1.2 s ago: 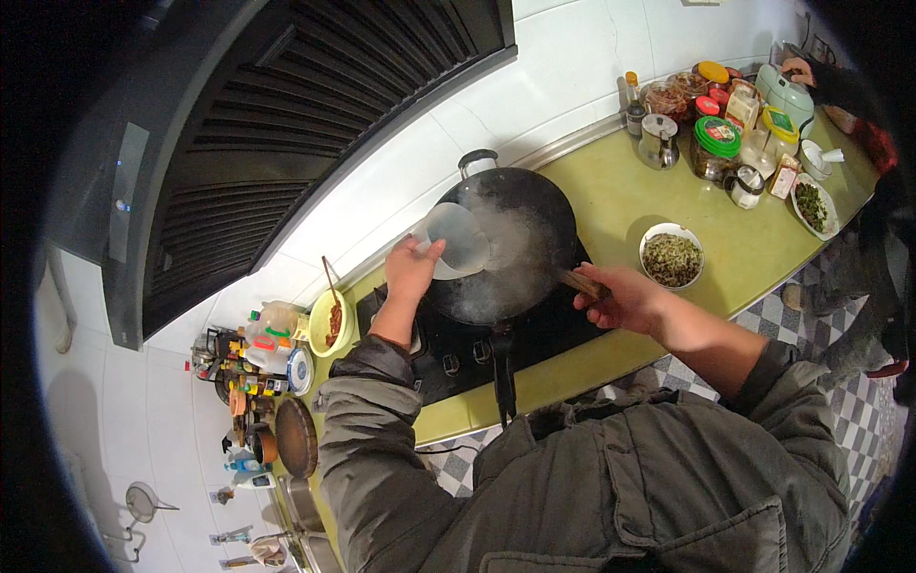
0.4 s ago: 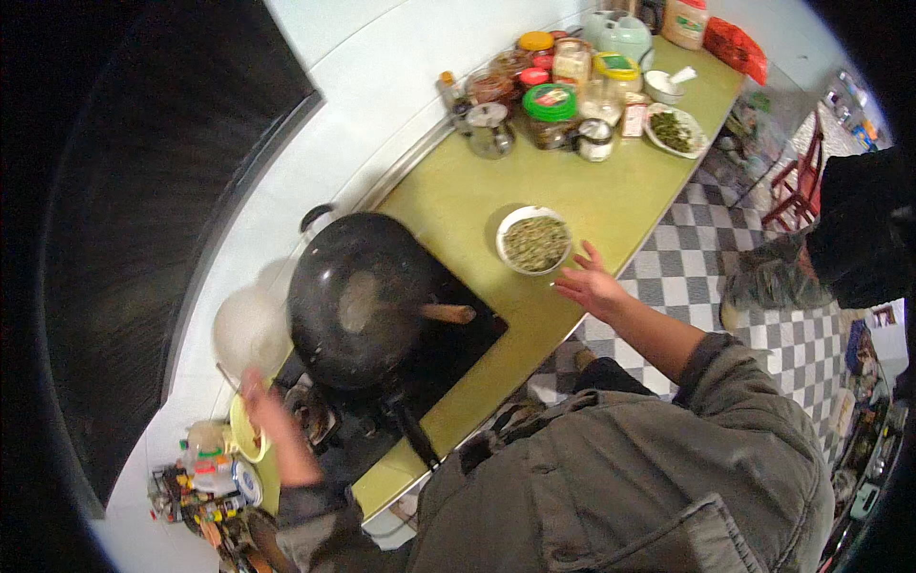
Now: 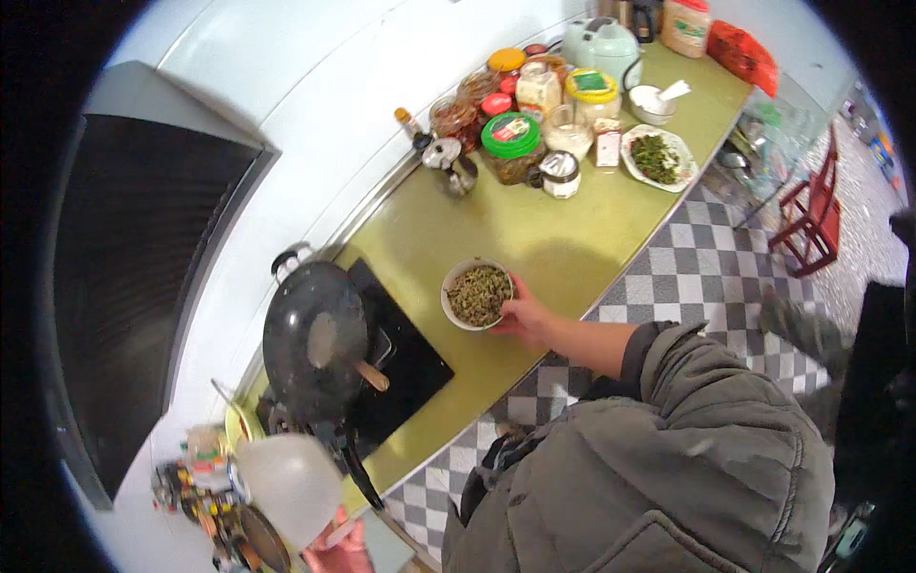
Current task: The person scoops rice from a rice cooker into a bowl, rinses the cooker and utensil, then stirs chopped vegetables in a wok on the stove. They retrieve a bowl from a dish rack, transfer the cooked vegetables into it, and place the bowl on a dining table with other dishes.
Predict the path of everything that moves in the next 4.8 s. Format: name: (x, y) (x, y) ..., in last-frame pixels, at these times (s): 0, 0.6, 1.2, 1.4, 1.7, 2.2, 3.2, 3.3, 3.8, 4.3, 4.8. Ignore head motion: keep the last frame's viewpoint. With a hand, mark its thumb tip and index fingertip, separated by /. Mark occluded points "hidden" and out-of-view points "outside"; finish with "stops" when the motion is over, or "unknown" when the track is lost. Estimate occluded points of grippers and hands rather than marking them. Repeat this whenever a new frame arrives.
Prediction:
translucent plastic water scoop: (291, 487) (434, 267) (443, 238) hidden hidden hidden hidden hidden hidden hidden hidden
white bowl of chopped vegetables: (478, 294) (652, 283) (801, 353) (820, 361) (843, 364) (877, 325) (899, 242) (897, 226) (878, 164) (840, 98) (812, 73)
white floral plate of dark greens: (658, 158) (658, 158) (658, 158) (658, 159) (630, 149) (746, 161) (875, 195) (874, 185) (862, 147) (829, 84) (783, 28)
left hand: (297, 546)/(307, 517) (440, 313)/(441, 307) (617, 205)/(623, 209) (645, 193)/(642, 195) (615, 170)/(605, 169) (726, 180)/(715, 175) (862, 211)/(853, 199) (864, 201)/(854, 190) (860, 172)/(850, 163) (830, 107)/(819, 99) (779, 42)/(769, 35)
right hand: (504, 313)/(501, 272) (672, 319)/(663, 274) (792, 388)/(794, 367) (806, 395)/(812, 375) (829, 393)/(832, 381) (869, 349)/(867, 345) (900, 262)/(896, 254) (899, 244)/(895, 235) (883, 177)/(877, 170) (846, 109)/(838, 103) (820, 82)/(815, 82)

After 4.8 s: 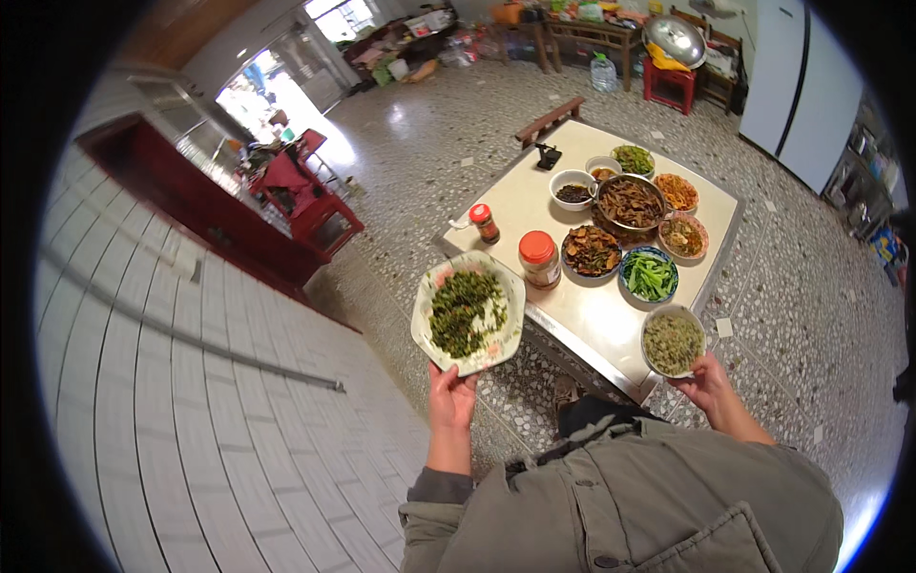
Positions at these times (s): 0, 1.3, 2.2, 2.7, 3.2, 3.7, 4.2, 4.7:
white bowl of chopped vegetables: (673, 341) (633, 325) (530, 183) (530, 197) (521, 179) (521, 179) hidden hidden
white floral plate of dark greens: (468, 312) (534, 227) (534, 229) (534, 229) (534, 229) (534, 229) hidden hidden
left hand: (455, 369)/(440, 342) (518, 261)/(515, 248) (483, 310)/(487, 304) (428, 345)/(430, 344) (492, 286)/(495, 282) (593, 321)/(598, 312) (670, 383)/(673, 372) (738, 373)/(738, 362)
right hand: (692, 366)/(690, 345) (627, 359)/(648, 350) (542, 196)/(548, 189) (540, 206)/(548, 202) (583, 238)/(572, 239) (555, 512)/(553, 516) outside/(587, 570) outside

